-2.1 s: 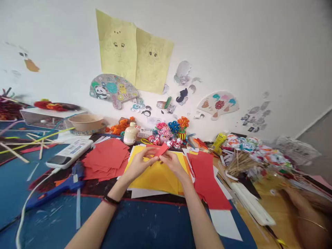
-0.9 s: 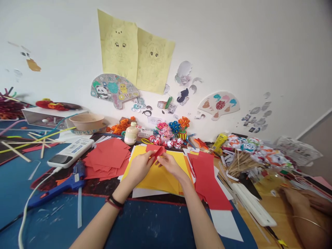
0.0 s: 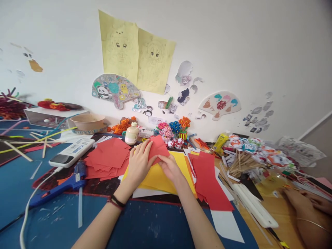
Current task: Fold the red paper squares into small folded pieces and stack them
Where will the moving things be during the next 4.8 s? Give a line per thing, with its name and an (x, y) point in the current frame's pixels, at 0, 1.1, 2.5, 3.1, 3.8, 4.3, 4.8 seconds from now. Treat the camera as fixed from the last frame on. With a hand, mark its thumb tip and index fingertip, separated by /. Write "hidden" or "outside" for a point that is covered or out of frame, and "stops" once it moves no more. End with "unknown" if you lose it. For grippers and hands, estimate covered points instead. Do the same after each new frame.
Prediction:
red paper square: (158, 149) (160, 164) (154, 154) (161, 155) (155, 169) (153, 176) (155, 175)
left hand: (156, 155)/(154, 142) (154, 160)/(154, 167) (146, 148)/(146, 149) (155, 155)/(156, 156) unknown
right hand: (159, 155)/(158, 148) (164, 153)/(164, 157) (158, 160)/(158, 147) (167, 153)/(163, 150) (160, 157)/(159, 159) (158, 160)/(157, 165) (159, 157)/(156, 161)

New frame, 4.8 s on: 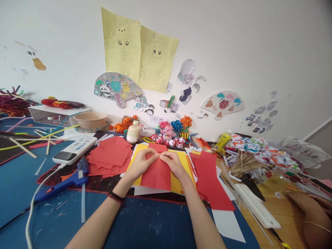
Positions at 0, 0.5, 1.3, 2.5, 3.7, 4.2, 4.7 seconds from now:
red paper square: (157, 173) (157, 170) (156, 164) (158, 155) stops
left hand: (158, 154)/(159, 156) (154, 155)/(151, 159) (151, 152)/(149, 155) (153, 157)/(143, 161) (155, 154)/(152, 161) (153, 153)/(153, 156) (154, 157)/(151, 163)
right hand: (161, 156)/(158, 159) (161, 158)/(161, 160) (163, 160)/(163, 151) (163, 160)/(161, 155) (162, 156)/(159, 163) (159, 156)/(163, 165) (159, 161)/(164, 169)

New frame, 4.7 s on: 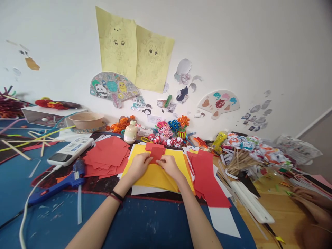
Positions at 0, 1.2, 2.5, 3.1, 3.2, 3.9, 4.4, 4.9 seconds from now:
red paper square: (157, 154) (156, 145) (153, 146) stops
red paper square: (110, 151) (108, 148) (132, 137) (155, 149) (156, 148) (154, 150) (151, 153) (152, 153)
left hand: (151, 157)/(148, 163) (124, 153)/(120, 150) (125, 139)/(127, 135) (148, 152)/(151, 143) (151, 154)/(155, 144) (152, 148)/(152, 141) (152, 148)/(152, 144) (152, 148)/(153, 144)
right hand: (156, 160)/(161, 168) (163, 146)/(164, 148) (150, 145)/(153, 136) (153, 152)/(153, 158) (154, 152)/(153, 157) (158, 149)/(158, 158) (160, 149)/(159, 150) (160, 149)/(159, 153)

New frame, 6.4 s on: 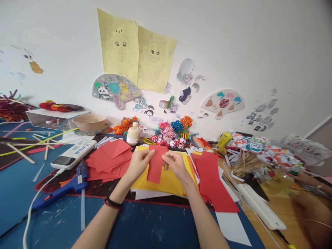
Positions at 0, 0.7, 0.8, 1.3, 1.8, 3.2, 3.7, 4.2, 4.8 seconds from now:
red paper square: (156, 166) (159, 163) (159, 162) (163, 156) (160, 156) (170, 161) (161, 161) (157, 173) (144, 154)
left hand: (154, 151)/(149, 162) (157, 155)/(152, 165) (158, 155)/(151, 164) (159, 155)/(155, 164) (154, 154)/(155, 160) (157, 162)/(155, 168) (155, 152)/(154, 156) (155, 156)/(155, 158) (138, 145)/(137, 146)
right hand: (163, 156)/(164, 162) (167, 153)/(166, 159) (168, 153)/(167, 159) (172, 150)/(170, 155) (170, 153)/(169, 157) (177, 150)/(179, 159) (167, 152)/(166, 156) (157, 163)/(157, 167) (156, 163)/(154, 160)

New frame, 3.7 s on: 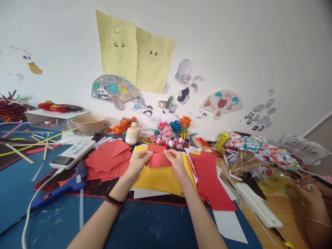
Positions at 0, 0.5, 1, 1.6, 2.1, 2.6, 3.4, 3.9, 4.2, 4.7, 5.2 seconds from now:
red paper square: (160, 160) (155, 172) (142, 154) (159, 155) (158, 166) (160, 158) (160, 169) (161, 167) (160, 171) (151, 163) (162, 167)
left hand: (153, 151)/(152, 155) (154, 155)/(153, 158) (137, 144)/(136, 146) (158, 163)/(159, 149) (156, 158)/(158, 154) (157, 158)/(157, 151) (161, 161)/(158, 169) (154, 156)/(154, 161) (156, 157)/(154, 162) (146, 150)/(145, 153) (157, 161)/(156, 165)
right hand: (165, 152)/(165, 156) (155, 162)/(155, 166) (154, 162)/(153, 159) (160, 157)/(158, 151) (161, 158)/(158, 155) (163, 153)/(161, 150) (161, 157)/(162, 160) (164, 160)/(164, 161) (159, 162)/(159, 165) (163, 163)/(164, 168) (169, 154)/(167, 156)

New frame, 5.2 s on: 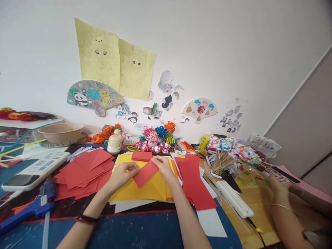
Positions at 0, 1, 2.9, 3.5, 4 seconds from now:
red paper square: (146, 174) (149, 176) (118, 161) (143, 170) (142, 179)
left hand: (140, 168)/(140, 172) (143, 167)/(144, 171) (113, 155)/(114, 157) (138, 164)/(136, 163) (144, 169)/(142, 171)
right hand: (153, 159)/(151, 162) (150, 160)/(148, 161) (142, 167)/(140, 167) (146, 161)/(144, 159) (143, 166)/(143, 162)

